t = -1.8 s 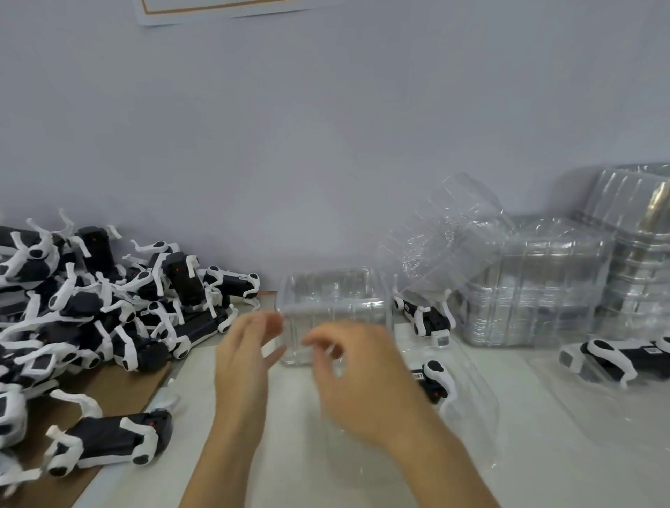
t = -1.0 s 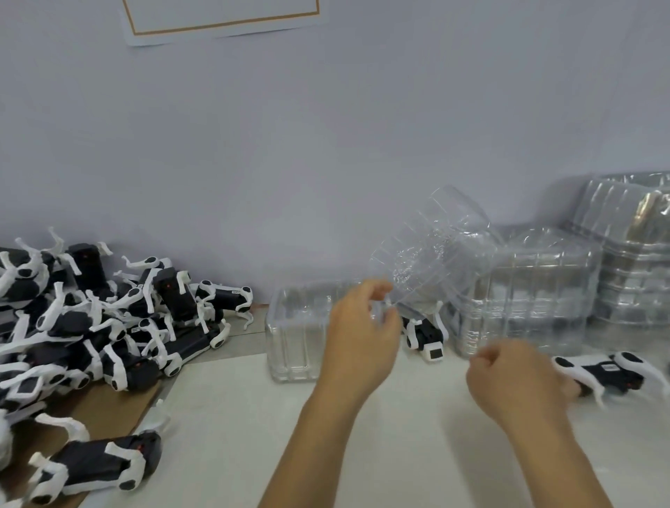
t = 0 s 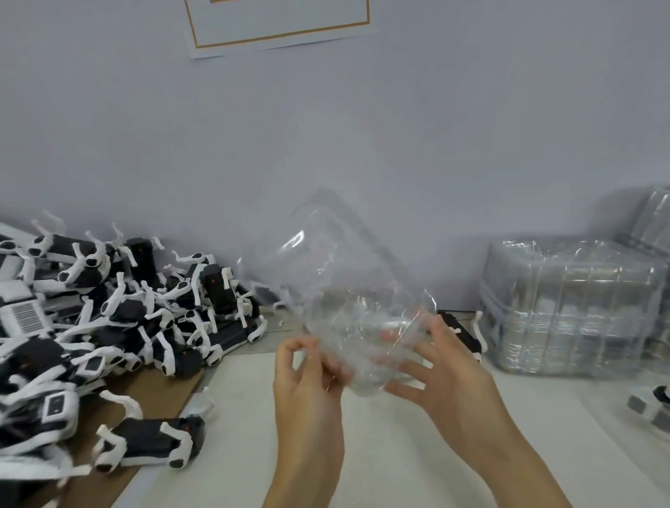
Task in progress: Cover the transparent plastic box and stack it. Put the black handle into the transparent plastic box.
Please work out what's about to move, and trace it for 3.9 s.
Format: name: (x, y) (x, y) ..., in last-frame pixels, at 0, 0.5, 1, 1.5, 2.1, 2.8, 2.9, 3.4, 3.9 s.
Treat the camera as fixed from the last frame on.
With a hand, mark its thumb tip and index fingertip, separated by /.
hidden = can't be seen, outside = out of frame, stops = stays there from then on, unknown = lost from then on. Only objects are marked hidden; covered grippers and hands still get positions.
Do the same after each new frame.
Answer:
black and white robot dog toy: (150, 441) (150, 441) (144, 440) (214, 404) (348, 333) (357, 349) (360, 349) (377, 362) (374, 395)
clear plastic tray: (337, 288) (350, 368) (368, 460) (368, 449) stops
left hand: (316, 350)/(323, 342) (210, 384)/(214, 358) (195, 437)/(198, 404) (208, 384)/(216, 362) (382, 386)/(433, 391) (317, 331)/(315, 303) (321, 331)/(320, 302) (305, 390)/(313, 351) (319, 412)/(329, 367)
right hand: (421, 321)/(398, 317) (415, 326)/(403, 334) (403, 362)/(404, 403) (430, 336)/(417, 348) (407, 318)/(391, 359) (359, 377)/(348, 329) (361, 373)/(354, 327) (373, 375)/(376, 353) (386, 410)/(374, 378)

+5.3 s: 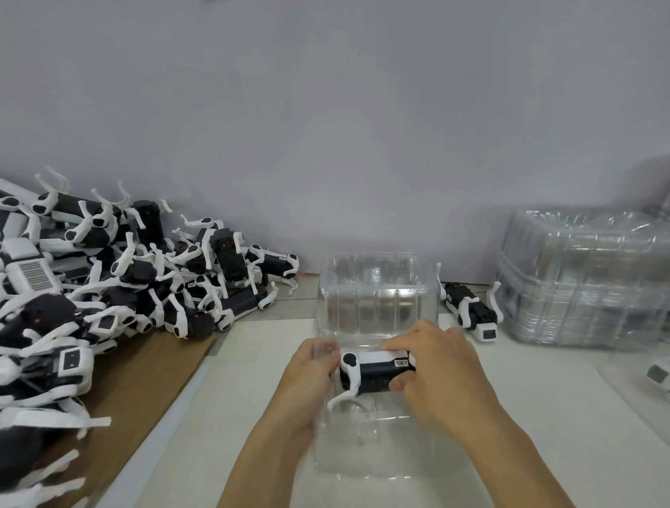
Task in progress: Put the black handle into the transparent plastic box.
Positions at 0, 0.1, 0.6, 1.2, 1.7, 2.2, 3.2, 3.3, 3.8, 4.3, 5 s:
left hand: (338, 362)/(346, 350) (340, 367)/(345, 347) (335, 368)/(343, 345) (359, 354)/(347, 342) (353, 346)/(345, 330) (333, 328)/(342, 331) (351, 338)/(341, 332) (352, 339)/(342, 332) (352, 337)/(340, 330) (345, 336)/(333, 331) (344, 337)/(334, 332)
right hand: (390, 369)/(373, 333) (390, 368)/(372, 332) (353, 353)/(358, 348) (357, 351)/(349, 342) (416, 355)/(414, 344) (368, 336)/(377, 307) (431, 363)/(432, 333) (433, 378)/(437, 345) (421, 351)/(400, 350) (414, 382)/(358, 385) (405, 364)/(374, 354)

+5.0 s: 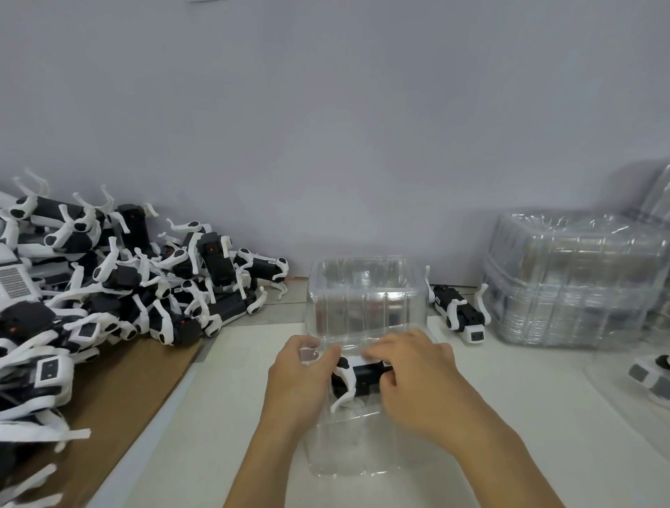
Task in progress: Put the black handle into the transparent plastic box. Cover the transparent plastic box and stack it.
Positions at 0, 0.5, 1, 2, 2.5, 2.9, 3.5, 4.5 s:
black and white robot dog toy: (368, 376) (377, 371) (388, 372) (342, 278) (371, 305) (378, 316) (396, 372) (649, 378)
clear plastic tray: (372, 408) (377, 406) (381, 401) (328, 279) (367, 313) (374, 335) (404, 396) (627, 401)
left hand: (332, 341)/(323, 337) (404, 378)/(384, 356) (423, 415)/(398, 350) (289, 277)/(340, 292) (351, 295)/(375, 291) (369, 317)/(384, 308) (439, 411)/(406, 338) (348, 324)/(360, 315)
right hand: (394, 367)/(363, 358) (428, 335)/(389, 311) (461, 317)/(427, 290) (365, 315)/(359, 292) (417, 272)/(423, 248) (444, 281)/(430, 275) (433, 340)/(446, 328) (420, 347)/(418, 334)

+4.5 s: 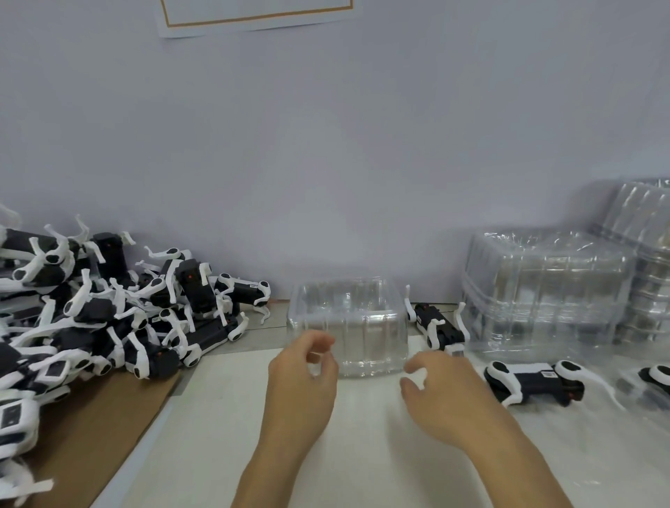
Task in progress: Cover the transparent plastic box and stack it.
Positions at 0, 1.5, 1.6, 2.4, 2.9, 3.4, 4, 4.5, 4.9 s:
stack of clear plastic trays: (348, 325) (375, 321) (380, 335) (368, 324) (369, 330) (364, 323) stops
clear plastic tray: hidden hidden (341, 280) (209, 296) (227, 316) (234, 312) (313, 283) (333, 317) (275, 364)
left hand: (326, 351)/(338, 342) (337, 306)/(341, 290) (324, 293)/(327, 277) (186, 333)/(195, 313) (185, 333)/(203, 313) (179, 313)/(208, 311) (290, 353)/(263, 294) (232, 329)/(246, 331) (211, 333)/(215, 345)
right hand: (399, 371)/(398, 358) (401, 343)/(390, 344) (408, 344)/(394, 342) (396, 351)/(386, 378) (407, 371)/(401, 403) (383, 374)/(384, 343) (377, 339)/(379, 299) (410, 313)/(408, 289) (341, 370)/(307, 327)

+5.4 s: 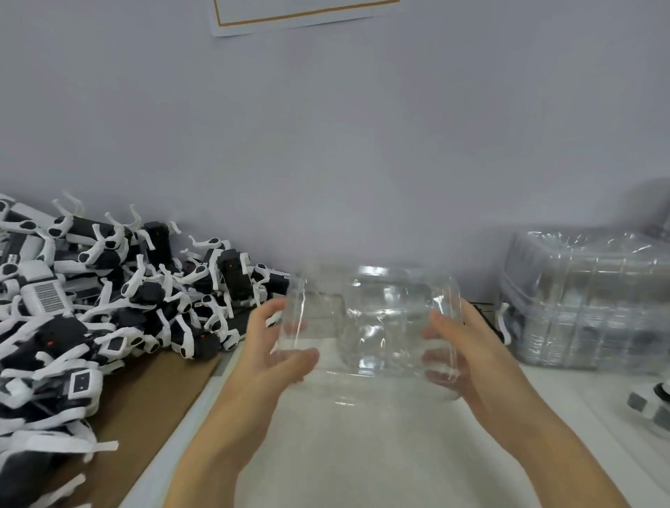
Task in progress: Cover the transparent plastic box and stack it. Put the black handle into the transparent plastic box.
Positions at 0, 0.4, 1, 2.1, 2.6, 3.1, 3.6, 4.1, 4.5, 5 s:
clear plastic tray: (368, 323) (413, 429) (417, 420) (409, 425) (409, 425) (409, 425) (409, 425) (398, 430) (401, 424) (400, 424)
black and white robot dog toy: (249, 320) (249, 320) (249, 319) (329, 301) (444, 290) (399, 330) (395, 328) (395, 367) (396, 376) (397, 382)
left hand: (319, 360)/(301, 301) (275, 329)/(282, 329) (217, 341)/(228, 318) (319, 222)/(313, 256) (433, 262)/(436, 266) (352, 311)/(355, 285) (355, 310)/(368, 299) (333, 355)/(351, 343) (351, 347)/(364, 357) (352, 361)/(359, 351)
right hand: (426, 316)/(424, 294) (450, 357)/(454, 354) (461, 347)/(468, 338) (361, 348)/(402, 274) (433, 306)/(443, 286) (408, 349)/(400, 307) (388, 342)/(392, 306) (396, 377)/(398, 365) (400, 376)/(403, 372) (398, 380)/(396, 366)

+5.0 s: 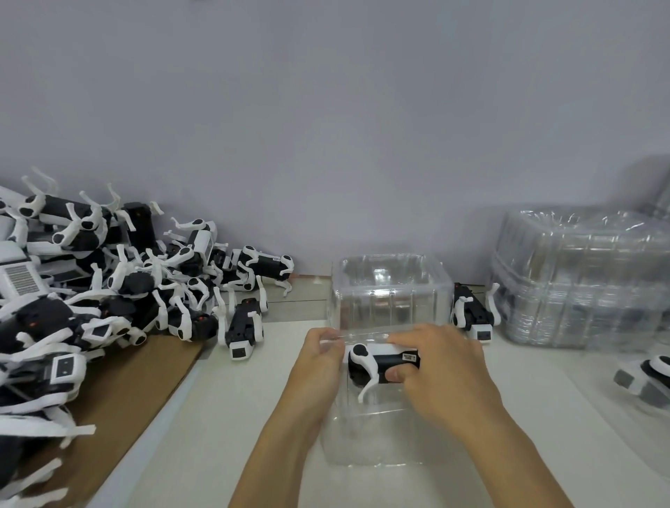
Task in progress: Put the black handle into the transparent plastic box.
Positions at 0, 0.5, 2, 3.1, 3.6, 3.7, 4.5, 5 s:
left hand: (339, 343)/(347, 331) (337, 364)/(345, 336) (361, 342)/(343, 335) (333, 331)/(345, 331) (332, 331)/(346, 333) (332, 330)/(347, 334) (339, 328)/(351, 329) (339, 328)/(349, 327)
right hand: (386, 360)/(384, 347) (385, 363)/(374, 344) (424, 343)/(434, 353) (363, 363)/(355, 347) (362, 359)/(356, 340) (366, 362)/(364, 334) (410, 361)/(398, 355) (460, 354)/(431, 370)

